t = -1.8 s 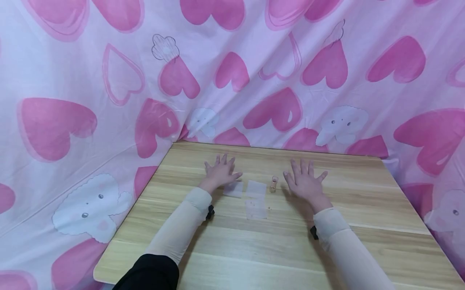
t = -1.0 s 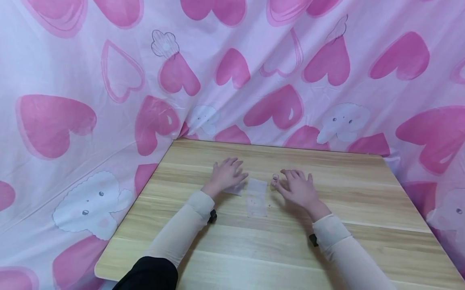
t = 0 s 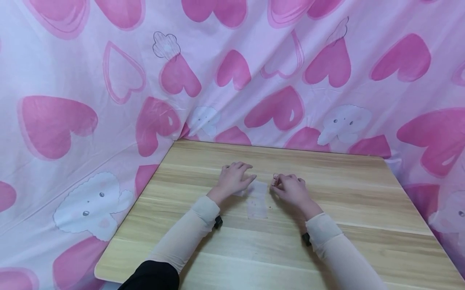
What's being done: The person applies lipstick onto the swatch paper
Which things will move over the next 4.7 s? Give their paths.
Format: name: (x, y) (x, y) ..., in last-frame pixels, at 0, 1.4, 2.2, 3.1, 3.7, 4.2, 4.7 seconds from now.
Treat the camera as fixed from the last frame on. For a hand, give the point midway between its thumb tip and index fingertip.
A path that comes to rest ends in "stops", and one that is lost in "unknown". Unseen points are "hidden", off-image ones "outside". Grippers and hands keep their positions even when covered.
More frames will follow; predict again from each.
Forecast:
rose-gold lipstick tube: (275, 183) (267, 177) (267, 179) (267, 178) (266, 178) (268, 178) (269, 176)
clear lipstick cap: (276, 177) (267, 173) (268, 175) (267, 172) (266, 173) (265, 166) (264, 162)
left hand: (255, 172) (270, 177) (272, 178) (270, 176) (270, 176) (268, 167) (266, 164)
right hand: (275, 187) (267, 180) stops

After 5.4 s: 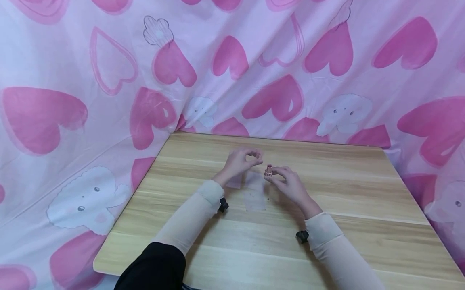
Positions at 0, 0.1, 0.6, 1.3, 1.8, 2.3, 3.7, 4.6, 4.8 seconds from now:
clear lipstick cap: (259, 157) (258, 157) (256, 161) (256, 164) (256, 166) (256, 167) (254, 166) hidden hidden
left hand: (263, 158) (261, 159) (258, 161) (259, 164) (258, 167) (258, 167) (253, 158) (273, 167) (273, 168)

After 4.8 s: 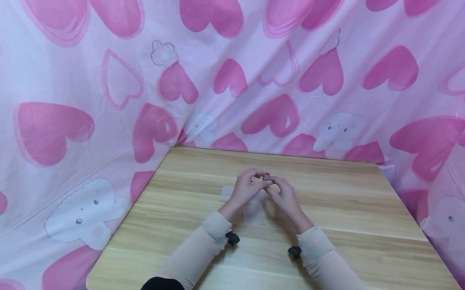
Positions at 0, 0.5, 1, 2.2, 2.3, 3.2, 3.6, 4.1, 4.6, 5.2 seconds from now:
left hand: (270, 179) (272, 177) (272, 175) (269, 180) (269, 181) (266, 175) (265, 176) (265, 177) (265, 179) (254, 183)

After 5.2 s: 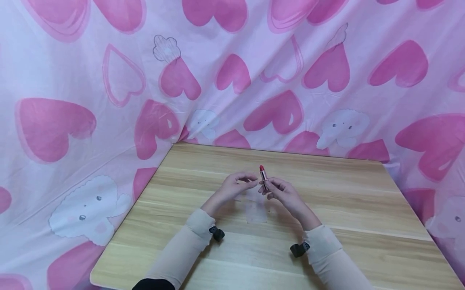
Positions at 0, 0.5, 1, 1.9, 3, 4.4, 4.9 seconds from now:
rose-gold lipstick tube: (264, 179) (261, 181) (256, 187) (252, 186) (245, 185) stops
left hand: (257, 181) (232, 186) (233, 188) (231, 192) unknown
right hand: (265, 184) (263, 187) (258, 192) (252, 190) (247, 188) (245, 191) (244, 191)

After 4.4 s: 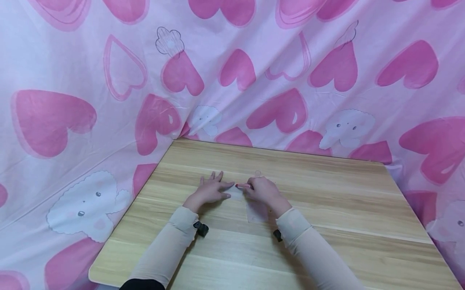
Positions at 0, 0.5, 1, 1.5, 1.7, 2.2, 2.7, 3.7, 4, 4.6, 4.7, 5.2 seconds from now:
rose-gold lipstick tube: (245, 186) (245, 187) (244, 187) (243, 188) (242, 189) (242, 191) (241, 193) (246, 198) (247, 196) (256, 191) (258, 191) (267, 191)
right hand: (247, 190) (246, 190) (246, 191) (244, 192) (244, 193) (243, 194) (243, 196) (247, 202) (248, 200) (258, 197) (260, 197) (269, 197)

